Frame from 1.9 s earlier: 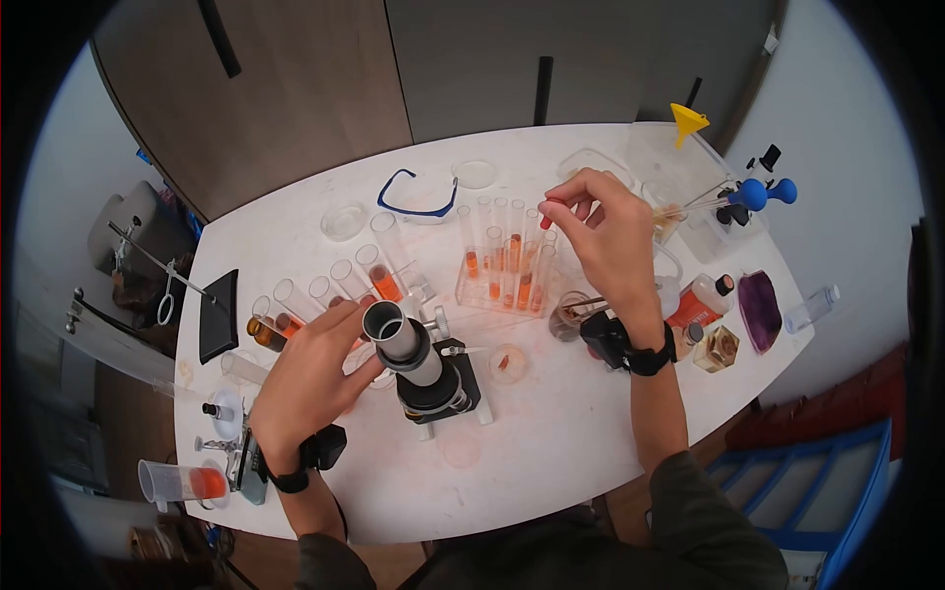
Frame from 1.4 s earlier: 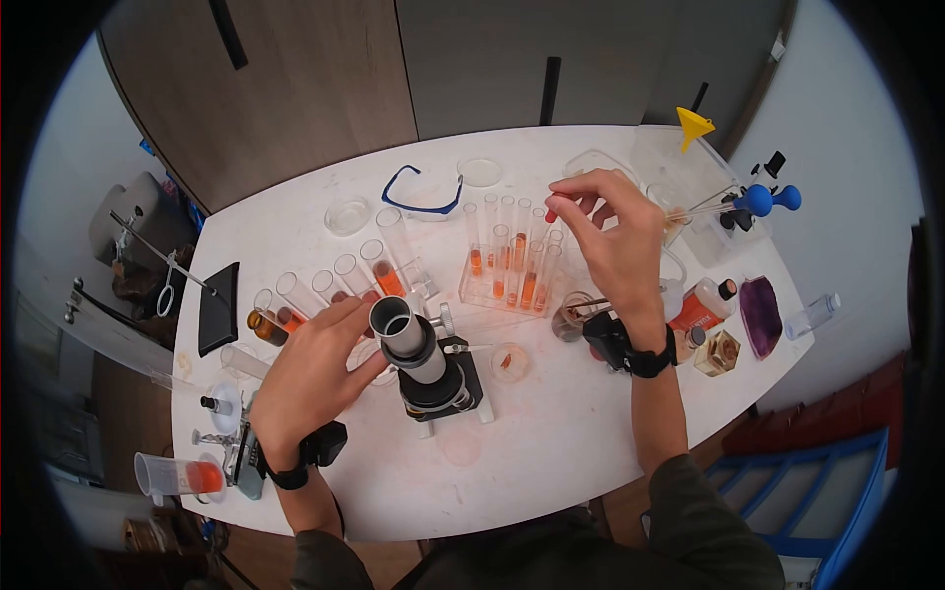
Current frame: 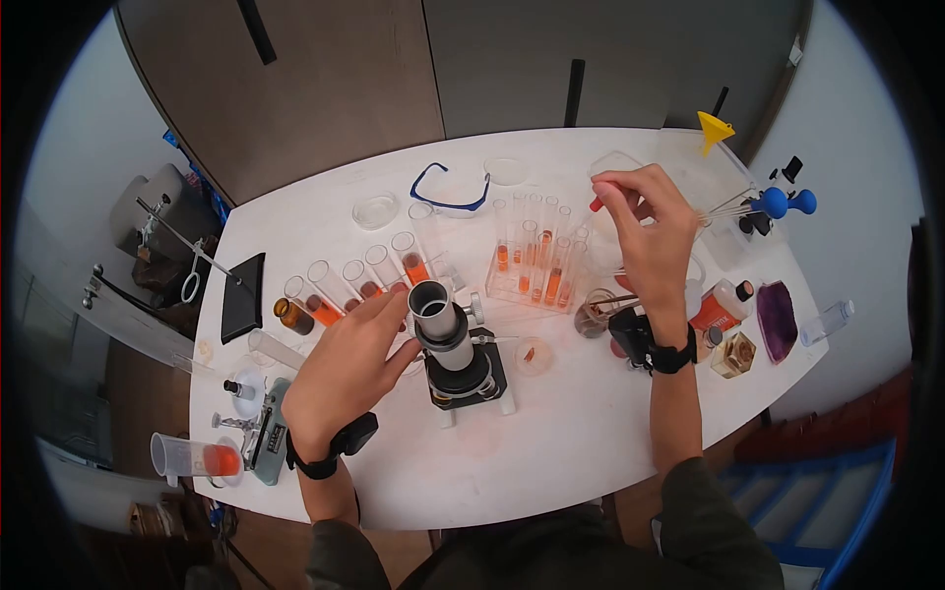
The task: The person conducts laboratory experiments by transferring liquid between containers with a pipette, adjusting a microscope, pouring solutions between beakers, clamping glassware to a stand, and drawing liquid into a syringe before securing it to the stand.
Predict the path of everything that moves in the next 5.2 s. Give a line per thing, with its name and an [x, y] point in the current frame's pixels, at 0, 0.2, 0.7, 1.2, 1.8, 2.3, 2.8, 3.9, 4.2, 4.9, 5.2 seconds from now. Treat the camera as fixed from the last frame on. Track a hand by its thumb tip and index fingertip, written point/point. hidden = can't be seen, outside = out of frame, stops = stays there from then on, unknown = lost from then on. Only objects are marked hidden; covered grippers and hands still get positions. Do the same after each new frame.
glass dropper with red bulb: [594, 208] [598, 213] [600, 209] [595, 212] [588, 214] [573, 221] [570, 225] [565, 232] stops
clear plastic measuring cup: [195, 457] [195, 457] [195, 457] [195, 457] [195, 457] [195, 457] [191, 456] [197, 473] [309, 458] [366, 441] [366, 440]
left hand: [412, 342]/[406, 300] [411, 342]/[404, 302] [416, 339]/[401, 307] [416, 338]/[401, 312] [352, 368]/[343, 322] [194, 491]/[156, 504] [222, 459]/[190, 454] [244, 476]/[205, 463] [359, 473]/[316, 442] [389, 466]/[362, 442] [269, 464]/[260, 454]
right hand: [598, 186]/[598, 182] [606, 184]/[606, 181] [609, 189]/[608, 179] [605, 191]/[602, 180] [601, 193]/[593, 182] [585, 200]/[577, 189] [581, 204]/[572, 193] [578, 209]/[567, 199] stops

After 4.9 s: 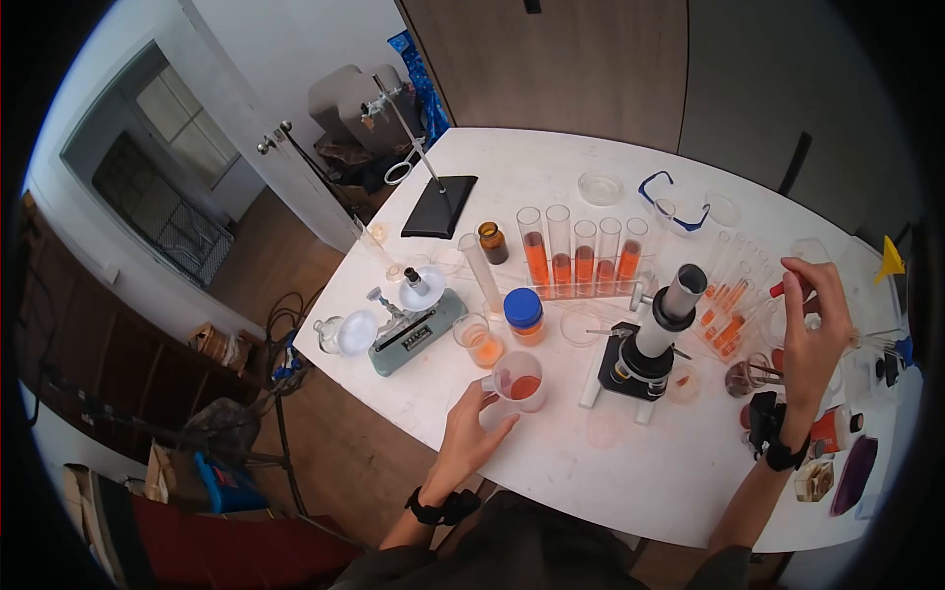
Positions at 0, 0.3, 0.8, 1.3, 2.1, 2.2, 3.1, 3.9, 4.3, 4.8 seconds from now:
glass dropper with red bulb: [774, 292] [776, 288] [774, 287] [773, 284] [768, 290] [770, 290] [828, 333] [521, 364] [545, 375] [832, 303]
small black cap: [412, 274] [412, 274] [407, 270] [421, 332] [456, 364] stops
left hand: [516, 414]/[506, 381] [411, 356]/[410, 343] [413, 276]/[400, 268] [425, 340]/[418, 325] [453, 371]/[452, 356] [447, 361]/[447, 347] [521, 406]/[500, 343] [529, 415]/[482, 336] [525, 413]/[492, 337] [537, 412]/[525, 375]
right hand: [789, 276]/[785, 265] [791, 274]/[787, 263] [789, 271]/[785, 262] [786, 269]/[781, 259] [783, 272]/[779, 264] [785, 272]/[780, 264] [856, 336]/[858, 309] [518, 377]/[508, 351] [548, 392]/[542, 363] [856, 302]/[863, 285]

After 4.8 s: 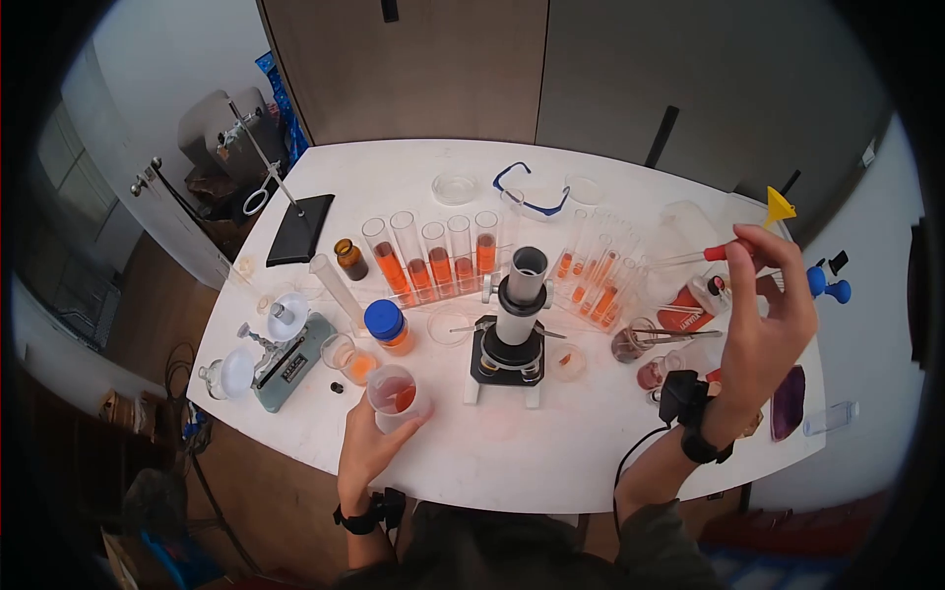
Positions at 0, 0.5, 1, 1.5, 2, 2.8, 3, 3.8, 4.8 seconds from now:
glass dropper with red bulb: [704, 255] [679, 240] [638, 276] stops
black plastic tray: hidden hidden hidden hidden hidden hidden hidden [745, 438] [560, 575]
left hand: [422, 419]/[401, 385] [418, 423]/[402, 386] [416, 422]/[400, 383] [415, 423]/[402, 384] [382, 451]/[379, 445] [436, 502]/[440, 491] [451, 519]/[457, 504] [470, 542]/[497, 518] [473, 529]/[489, 508]
right hand: [732, 248]/[737, 231] [696, 223]/[701, 216] [649, 271]/[654, 255] [575, 555]/[577, 545] [586, 550]/[587, 540] [578, 556]/[578, 549] [596, 563]/[599, 553] [650, 543]/[784, 183] [588, 588]/[565, 552]

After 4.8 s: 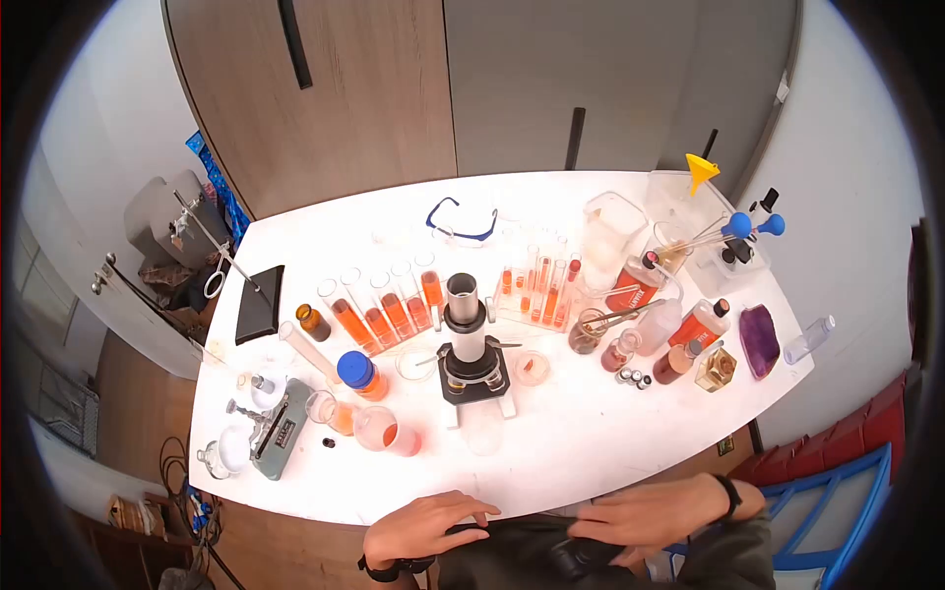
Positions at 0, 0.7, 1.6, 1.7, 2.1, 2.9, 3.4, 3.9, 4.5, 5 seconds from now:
clear plastic measuring cup: [384, 432] [384, 432] [384, 432] [384, 432] [384, 432] [384, 432] [384, 432] [380, 427] [379, 416] [356, 402]
clear plastic graduated cylinder: [310, 354] [310, 354] [310, 354] [310, 354] [310, 354] [310, 354] [310, 354] [289, 349] [328, 456] [347, 446]
left hand: [485, 535]/[494, 513] [483, 525]/[494, 503] [502, 498]/[510, 454] [512, 496]/[519, 444] [511, 487]/[500, 416] [383, 454]/[360, 419] [278, 362]/[248, 331] [278, 337]/[266, 333] [327, 462]/[312, 431] [349, 445]/[331, 420]
right hand: [612, 560]/[576, 533] [612, 544]/[605, 541] [621, 546]/[615, 543] [601, 545]/[585, 535] [514, 473]/[511, 392] [470, 502]/[442, 432] [385, 460]/[365, 374] [384, 452]/[379, 394] [374, 458]/[365, 373] [363, 428]/[335, 369]

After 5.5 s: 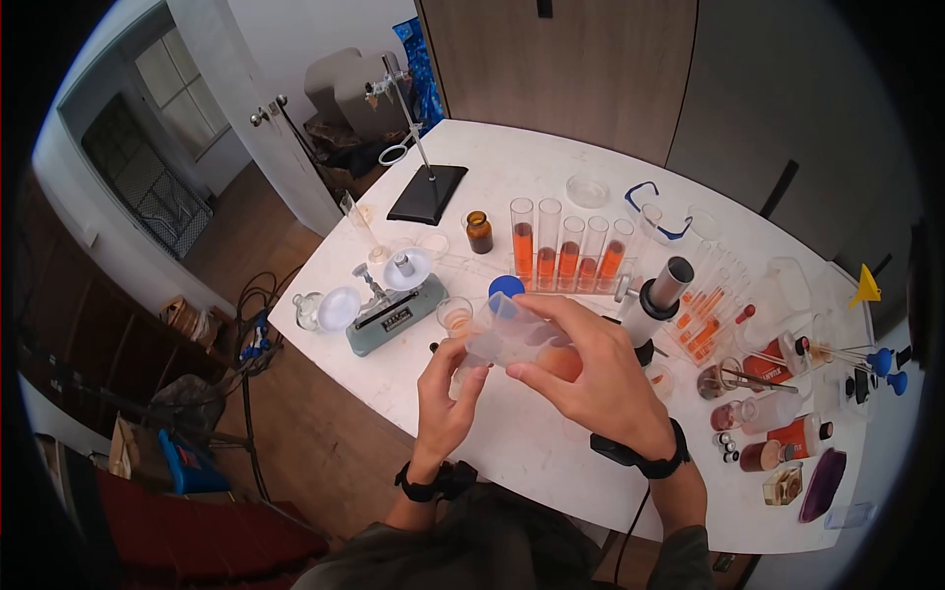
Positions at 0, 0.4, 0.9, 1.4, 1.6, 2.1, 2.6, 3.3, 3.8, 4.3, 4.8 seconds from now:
clear plastic measuring cup: [523, 341] [522, 353] [523, 362] stops
left hand: [481, 368]/[476, 338] [492, 375]/[480, 344] [498, 382]/[484, 352] stops
right hand: [512, 372]/[526, 300] [515, 379]/[528, 309] [517, 390]/[535, 313] [519, 392]/[538, 310] [519, 391]/[537, 312] [519, 391]/[540, 313] [521, 393]/[542, 315] [521, 396]/[542, 317] [518, 399]/[541, 314] [518, 399]/[537, 322] [517, 398]/[540, 314]

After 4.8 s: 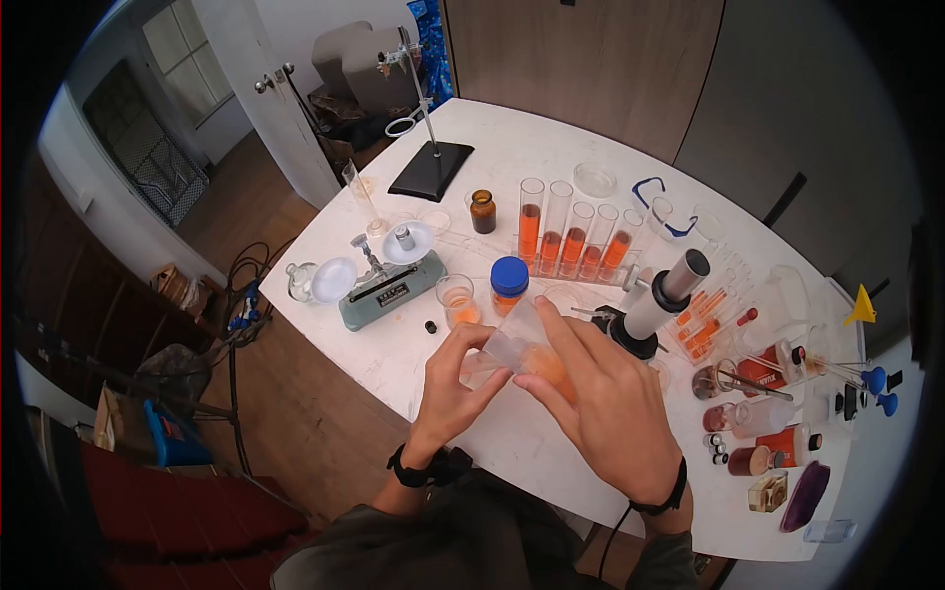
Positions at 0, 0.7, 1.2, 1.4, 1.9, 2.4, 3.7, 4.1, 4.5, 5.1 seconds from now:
clear plastic measuring cup: [527, 350] [523, 343] [510, 329] [502, 333] [503, 336] [512, 330] [505, 335] stops
clear plastic graduated cylinder: [475, 369] [466, 365] [427, 341] [436, 341] [447, 343] [452, 347] [434, 356] [422, 355] [434, 364] [448, 362]
left hand: [508, 370]/[495, 337] [488, 363]/[474, 333] [423, 331]/[422, 300] [425, 329]/[431, 300] [437, 334]/[445, 309] [449, 346]/[447, 323] [454, 361]/[446, 341] [428, 361]/[426, 335] [435, 358]/[434, 338] [451, 349]/[449, 340]
right hand: [522, 382]/[552, 295] [509, 381]/[544, 285] [504, 358]/[518, 294] [499, 363]/[512, 300] [502, 363]/[512, 297] [501, 358]/[527, 282] [506, 358]/[526, 300] [510, 364]/[524, 307] stops

